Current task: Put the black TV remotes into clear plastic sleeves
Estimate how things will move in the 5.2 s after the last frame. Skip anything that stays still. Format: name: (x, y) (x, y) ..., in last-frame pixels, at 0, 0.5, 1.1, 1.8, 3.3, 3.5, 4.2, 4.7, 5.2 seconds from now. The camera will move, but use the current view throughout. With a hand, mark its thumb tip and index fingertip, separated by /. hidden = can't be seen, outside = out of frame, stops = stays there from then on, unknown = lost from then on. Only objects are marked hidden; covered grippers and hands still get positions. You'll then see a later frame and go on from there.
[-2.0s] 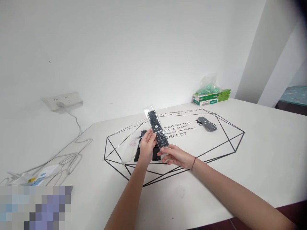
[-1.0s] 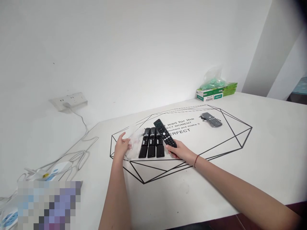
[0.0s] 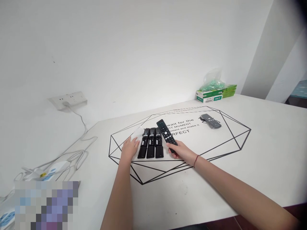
black TV remote: (167, 135) (175, 126) (169, 132) (172, 141) (165, 134) stops
black TV remote: (211, 121) (211, 121) (211, 121) (211, 121) (211, 121) (211, 121) (195, 129) (166, 124) (169, 138)
clear plastic sleeve: (211, 121) (211, 121) (211, 121) (211, 121) (211, 121) (211, 121) (195, 129) (165, 123) (158, 117)
black battery cover: hidden (180, 134) (173, 142) (183, 138) (166, 152) stops
right hand: (168, 142)/(170, 147) (173, 135)/(178, 134) (173, 135)/(174, 138) (180, 137)/(181, 136) (166, 158)/(165, 150) (170, 146)/(170, 139) (194, 126)/(195, 129) (173, 140)/(174, 144) (170, 153)/(168, 151)

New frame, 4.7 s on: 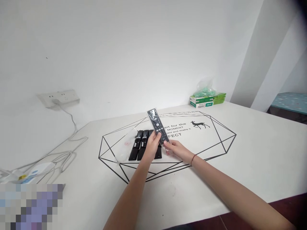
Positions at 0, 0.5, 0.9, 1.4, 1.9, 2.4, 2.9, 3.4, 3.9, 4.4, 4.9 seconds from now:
black TV remote: (158, 127) (160, 140) (157, 141) (159, 140) (159, 142) (169, 133) (167, 131) (168, 131) (156, 126) (170, 142) (168, 142)
clear plastic sleeve: (158, 126) (151, 120) (139, 128) (126, 137) (128, 139) (127, 145) stops
black battery cover: hidden hidden hidden hidden hidden hidden (172, 141) (171, 142) (179, 140) (181, 141) (182, 141)
left hand: (161, 133)/(163, 129) (154, 128)/(155, 122) (140, 126)/(138, 121) (125, 143)/(122, 136) (130, 142)/(129, 139) (154, 130)/(154, 132) (168, 131)/(171, 135) (168, 133)/(168, 130) (158, 129)/(154, 125) (172, 142)/(170, 142) (173, 156)/(173, 154)
right hand: (165, 142)/(165, 147) (161, 155)/(160, 154) (160, 157)/(161, 155) (161, 153)/(166, 155) (162, 152)/(166, 155) (173, 136)/(168, 142) (170, 135)/(170, 140) (170, 136)/(167, 139) (177, 134)/(175, 137) (180, 138)/(181, 139) (182, 144)/(180, 143)

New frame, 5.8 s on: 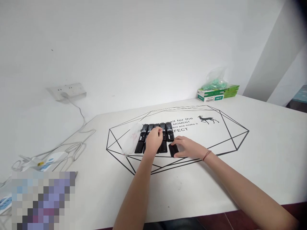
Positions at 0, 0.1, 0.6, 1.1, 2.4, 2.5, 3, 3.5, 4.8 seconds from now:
black battery cover: (174, 149) (173, 148) (171, 146) (171, 146) (172, 147) (172, 149) (171, 138) hidden hidden
left hand: (161, 131)/(163, 131) (159, 133)/(161, 132) (160, 137)/(162, 137) (164, 139)/(166, 139) (162, 138)/(164, 137) (162, 138)/(164, 138) (164, 139)/(166, 139) (165, 139)/(167, 140) (157, 132)/(157, 129)
right hand: (176, 156)/(172, 146) (173, 155)/(170, 145) (174, 145)/(174, 141) (179, 145)/(183, 144) (173, 155)/(170, 143) (174, 154)/(171, 145) (171, 141)/(169, 136) unknown

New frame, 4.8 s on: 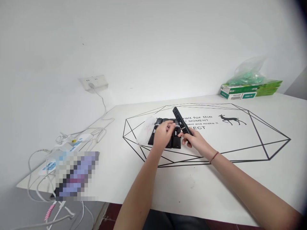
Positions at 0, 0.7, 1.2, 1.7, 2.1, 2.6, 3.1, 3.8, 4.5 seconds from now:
black TV remote: (183, 125) (177, 132) (171, 139) (170, 143) (170, 139) (171, 137) (173, 133) (173, 122) (182, 117)
clear plastic sleeve: (146, 130) (146, 124) (145, 122) (147, 122) (152, 121) (155, 120) (167, 120) (173, 121) (182, 117)
left hand: (173, 126)/(173, 123) (144, 122)/(144, 123) (142, 122)/(142, 120) (146, 119)/(146, 121) (156, 119)/(154, 117) (164, 121)/(164, 118) (170, 125)/(174, 125) (177, 125)/(179, 125) (188, 134)/(186, 128)
right hand: (182, 135)/(180, 134) (177, 136)/(175, 139) (172, 144)/(170, 147) (171, 147)/(169, 151) (172, 143)/(172, 150) (173, 142)/(175, 149) (175, 139)/(176, 148) (182, 137)/(178, 124) (187, 135)/(182, 121)

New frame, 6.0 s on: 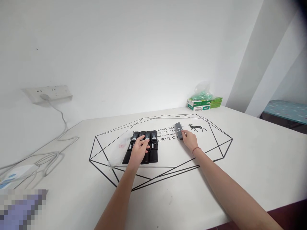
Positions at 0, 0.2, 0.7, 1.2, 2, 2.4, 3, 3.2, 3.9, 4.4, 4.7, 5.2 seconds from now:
black TV remote: (154, 141) (154, 141) (154, 141) (154, 141) (153, 145) (153, 145) (153, 141) (154, 138) (153, 137) (146, 151) (144, 156) (141, 159)
clear plastic sleeve: hidden hidden hidden hidden hidden hidden hidden hidden hidden (120, 150) (116, 140) (118, 138)
black battery cover: (153, 156) (153, 156) (153, 156) (154, 156) (157, 152) (156, 151) (156, 145) (157, 145) hidden hidden hidden hidden
left hand: (148, 140)/(145, 136) (147, 141)/(146, 138) (138, 141)/(139, 139) (140, 144)/(143, 142) (143, 145)/(146, 144) (150, 147)/(152, 147) (153, 149)/(154, 145) (154, 145)/(152, 139) (155, 143)/(153, 142) (115, 152)/(116, 151) (109, 142)/(111, 141) (119, 139)/(118, 141)
right hand: (183, 133)/(180, 132) (180, 134)/(179, 133) (176, 137)/(178, 132) (152, 163)/(150, 148) (158, 158)/(155, 148) (156, 156)/(153, 149) (156, 147)/(157, 144) (158, 145)/(158, 141) (155, 154)/(153, 149) (157, 160)/(154, 160) (151, 159)/(153, 165) (148, 164)/(151, 168)

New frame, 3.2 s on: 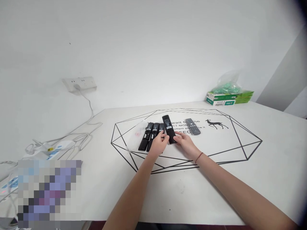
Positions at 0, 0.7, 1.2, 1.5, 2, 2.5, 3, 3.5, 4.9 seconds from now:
black TV remote: (169, 129) (171, 127) (165, 138) (164, 142) (161, 145) (161, 145) (166, 136) (158, 134) (171, 123)
clear plastic sleeve: hidden hidden (136, 137) (133, 128) (135, 126) (136, 126) (162, 123) (156, 134) (170, 123)
left hand: (168, 136)/(166, 130) (170, 135)/(168, 133) (132, 138)/(132, 137) (127, 129)/(129, 128) (136, 127)/(135, 128) (138, 126)/(138, 128) (163, 130)/(161, 129) (155, 129)/(162, 131) (168, 132)/(172, 133)
right hand: (173, 137)/(172, 132) (169, 145)/(168, 140) (171, 151)/(168, 150) (165, 149)/(167, 155) (162, 152)/(165, 157) (163, 153)/(165, 157) (164, 146)/(165, 149) (164, 150)/(165, 139) (179, 138)/(172, 131)

